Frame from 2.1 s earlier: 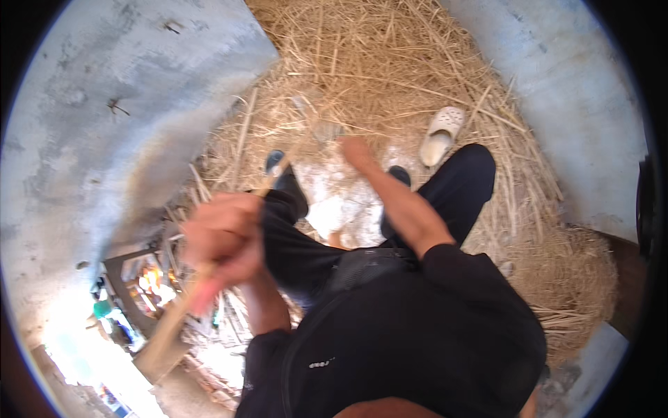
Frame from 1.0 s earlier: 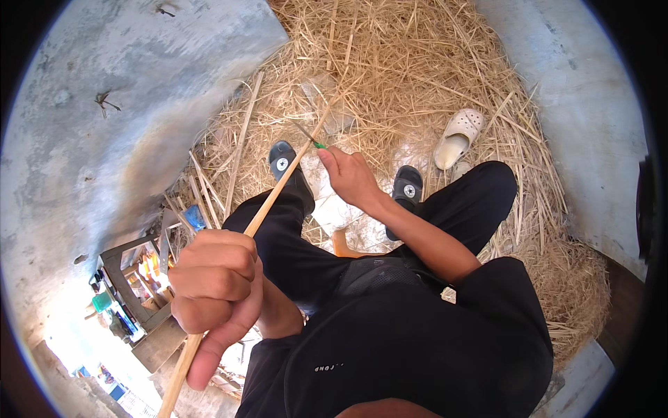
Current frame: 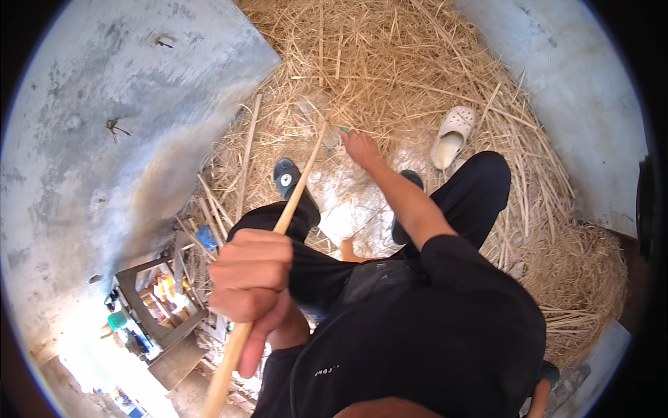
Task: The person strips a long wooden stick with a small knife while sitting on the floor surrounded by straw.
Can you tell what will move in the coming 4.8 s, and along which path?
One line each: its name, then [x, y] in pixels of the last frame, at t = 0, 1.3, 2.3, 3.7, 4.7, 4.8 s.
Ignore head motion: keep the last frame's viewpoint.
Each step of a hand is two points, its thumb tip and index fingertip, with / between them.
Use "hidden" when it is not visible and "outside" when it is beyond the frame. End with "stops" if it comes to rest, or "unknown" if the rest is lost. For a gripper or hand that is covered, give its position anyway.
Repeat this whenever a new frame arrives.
long wooden stick: [287, 214] [263, 211] [267, 221] [279, 221] [275, 218] [271, 216]
small green-handled knife: [342, 129] [309, 162] [315, 144] [354, 144] [331, 133] [324, 130]
left hand: [237, 380]/[266, 297] [238, 380]/[240, 289] [260, 311]/[243, 290] [286, 321]/[265, 294] [274, 310]/[253, 289] [267, 303]/[249, 285]
right hand: [341, 133]/[352, 142] [315, 171]/[325, 179] [319, 149]/[330, 153] [355, 149]/[364, 152] [333, 127]/[334, 148] [328, 126]/[333, 150]

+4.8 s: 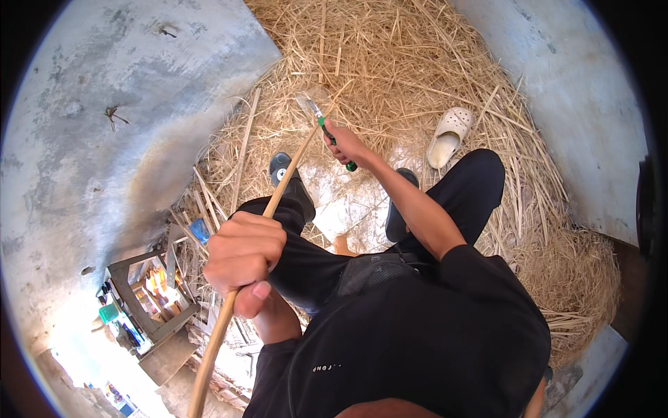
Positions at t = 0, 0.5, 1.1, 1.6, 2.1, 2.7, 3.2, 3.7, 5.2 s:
long wooden stick: [273, 203] [289, 205] [270, 195] [262, 193] [269, 193] [247, 172] [248, 172] [244, 178] [252, 196]
small green-handled knife: [324, 125] [339, 132] [335, 127] [327, 120] [348, 129] [355, 139] [321, 133] [328, 139] [328, 145]
left hand: [268, 290]/[248, 273] [297, 302]/[271, 279] [262, 287]/[245, 275] [251, 287]/[235, 270] [268, 287]/[248, 275] [166, 232]/[195, 241] [108, 294]/[165, 253] [103, 283]/[165, 246] [157, 340]/[198, 287]
right hand: [327, 122]/[331, 146] [343, 135]/[354, 142] [337, 129]/[346, 139] [330, 121]/[338, 130] [345, 129]/[350, 135] [355, 142]/[358, 151] [325, 142]/[332, 146] [333, 139]/[333, 155] [328, 146]/[337, 148]

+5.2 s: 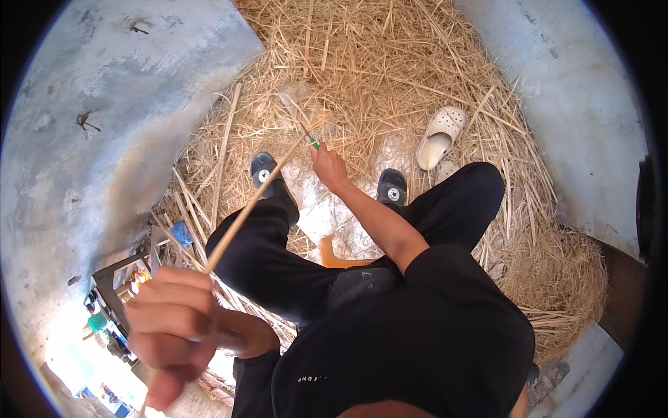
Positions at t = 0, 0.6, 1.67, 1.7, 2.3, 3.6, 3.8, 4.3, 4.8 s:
long wooden stick: [228, 237] [235, 260] [209, 238] [205, 237] [209, 226] [254, 252] [240, 240] [220, 236] [217, 237]
small green-handled knife: [313, 141] [319, 136] [313, 137] [314, 134] [319, 125] [329, 138] [327, 136] [338, 150] [336, 142]
left hand: [154, 409]/[182, 342] [174, 417]/[201, 348] [130, 388]/[162, 328] [129, 384]/[162, 325] [125, 378]/[162, 317] outside/[232, 351] [192, 408]/[218, 341] [159, 393]/[191, 339] [155, 390]/[187, 335]
right hand: [313, 143]/[323, 144] [319, 144]/[328, 145] [314, 139]/[322, 142] [314, 139]/[321, 143] [324, 123]/[316, 141] [330, 148]/[337, 150] [328, 141]/[336, 144] [339, 154]/[343, 160] [337, 150]/[340, 152]

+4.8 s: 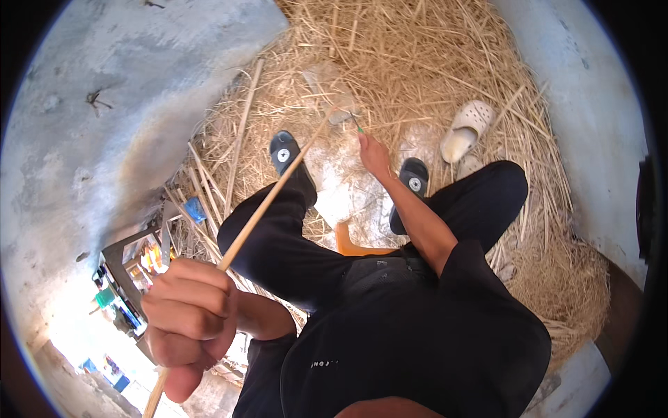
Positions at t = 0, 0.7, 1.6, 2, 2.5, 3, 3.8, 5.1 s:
long wooden stick: [240, 239] [234, 238] [263, 261] [292, 276] [293, 261] [243, 258] [296, 327] [274, 301]
small green-handled knife: [360, 130] [341, 137] [326, 143] [350, 120] [343, 119] [325, 150] [337, 144] [342, 124]
left hand: [173, 403]/[205, 343] [145, 380]/[182, 329] [195, 410]/[227, 351] [229, 412]/[250, 347] outside/[245, 353] [174, 399]/[205, 331] [250, 397]/[263, 342] [245, 410]/[265, 351]
right hand: [361, 138]/[364, 140] [344, 147]/[350, 151] [331, 151]/[339, 156] [347, 126]/[356, 136] [347, 124]/[348, 132] [334, 157]/[337, 157] [354, 160]/[350, 138] [343, 131]/[355, 137]

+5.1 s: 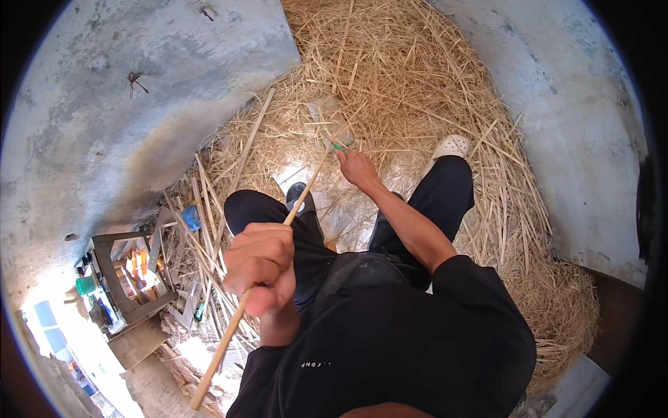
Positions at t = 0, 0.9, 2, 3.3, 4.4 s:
long wooden stick: [294, 210] [281, 212] [293, 204] [321, 212] [311, 209]
left hand: [248, 323]/[273, 278] [242, 295]/[265, 263] [242, 300]/[268, 263] [292, 314]/[302, 273] [283, 309]/[290, 272]

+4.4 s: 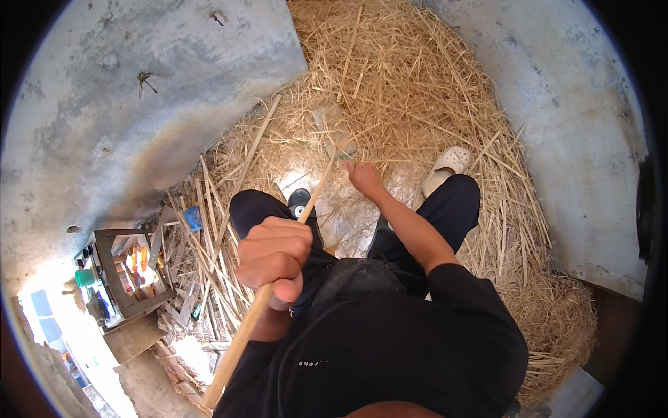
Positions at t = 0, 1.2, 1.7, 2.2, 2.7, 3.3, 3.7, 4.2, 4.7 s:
long wooden stick: [307, 211] [294, 208] [268, 201] [303, 198] [292, 188] [298, 194] [296, 212] [311, 228] [288, 225]
small green-handled knife: [347, 158] [340, 158] [312, 177] [338, 171] [325, 172] [334, 160] [327, 174] [331, 176] [344, 176]
left hand: [276, 303]/[285, 271] [263, 266]/[258, 266] [197, 236]/[230, 247] [277, 259]/[278, 260] [242, 234]/[250, 244] [271, 253]/[260, 254] [285, 279]/[257, 264] [311, 279]/[292, 274] [265, 252]/[272, 262]
right hand: [345, 162]/[355, 172] [340, 163]/[349, 173] [322, 181]/[328, 195] [345, 178]/[351, 188] [332, 181]/[337, 186] [340, 170]/[342, 180] [329, 181]/[339, 184] [335, 183]/[341, 190] [350, 181]/[356, 189]

